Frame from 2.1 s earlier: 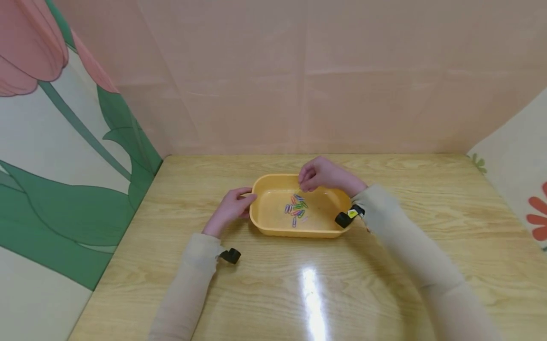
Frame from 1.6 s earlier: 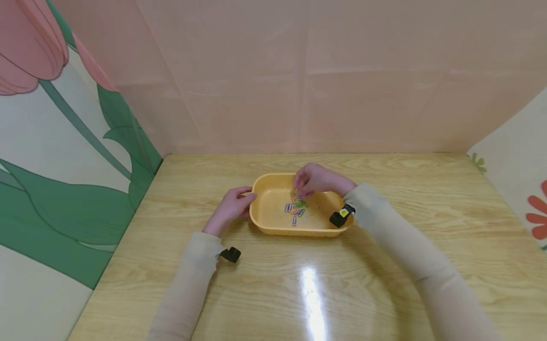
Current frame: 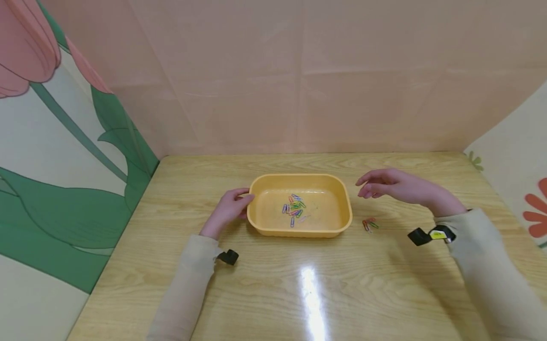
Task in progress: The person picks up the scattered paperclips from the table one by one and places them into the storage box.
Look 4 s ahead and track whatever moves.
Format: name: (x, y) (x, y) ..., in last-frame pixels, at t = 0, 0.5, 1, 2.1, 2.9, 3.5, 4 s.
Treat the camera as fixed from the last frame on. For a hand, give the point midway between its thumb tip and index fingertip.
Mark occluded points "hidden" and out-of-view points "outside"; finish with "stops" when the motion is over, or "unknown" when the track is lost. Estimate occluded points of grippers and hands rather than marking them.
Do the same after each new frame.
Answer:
right hand: (372, 187) (386, 199) (387, 209) (384, 222) stops

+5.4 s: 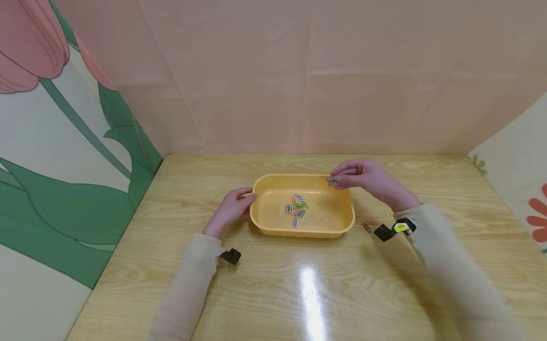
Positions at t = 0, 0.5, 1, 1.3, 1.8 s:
green paperclip: (332, 183) (304, 184) (295, 201) (298, 205) hidden
right hand: (345, 178) (314, 179) (304, 196) (304, 192) (313, 177)

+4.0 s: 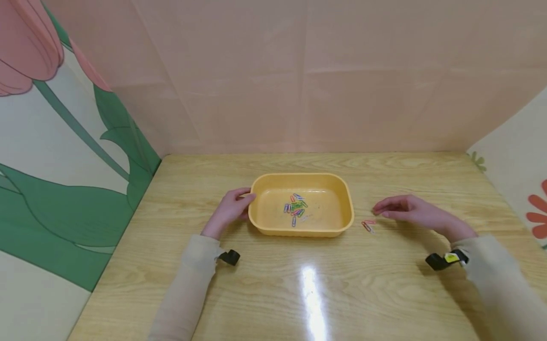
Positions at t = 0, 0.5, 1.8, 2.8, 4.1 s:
pink paperclip: (370, 221) (370, 221) (371, 221) (375, 205) (302, 182)
right hand: (390, 213) (384, 219) (383, 224) (391, 204) (312, 178)

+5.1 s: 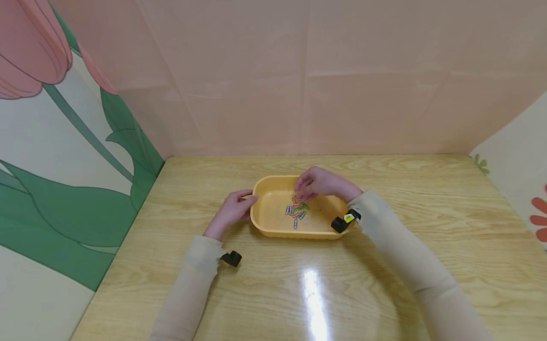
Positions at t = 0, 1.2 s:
right hand: (308, 191) (353, 176)

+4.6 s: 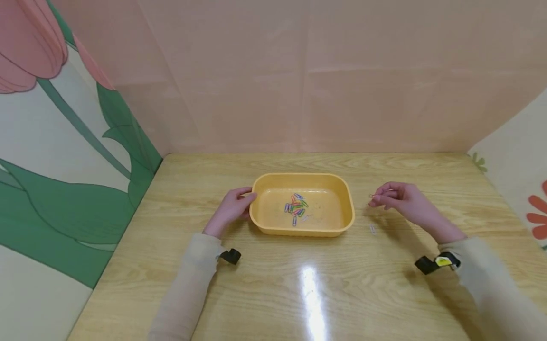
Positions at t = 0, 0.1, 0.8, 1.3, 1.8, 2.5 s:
red paperclip: (370, 204) (370, 199) (342, 187) (312, 191) (301, 197) hidden
right hand: (386, 198) (385, 194) (356, 184) (326, 184) (313, 191) (313, 185)

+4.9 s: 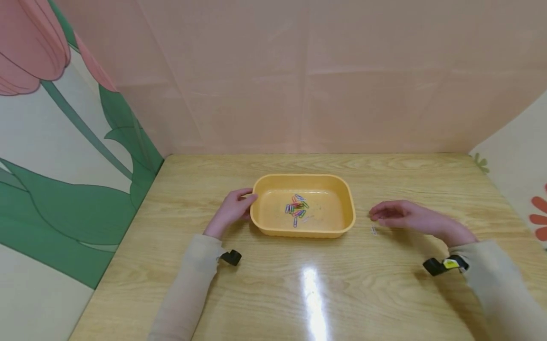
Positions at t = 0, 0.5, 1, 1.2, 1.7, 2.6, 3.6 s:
white striped paperclip: (373, 230) (373, 230) (373, 230) (373, 227) (372, 227) (370, 207) (314, 173)
right hand: (386, 219) (381, 230) (383, 227) (383, 228) (383, 230) (384, 203) (325, 171)

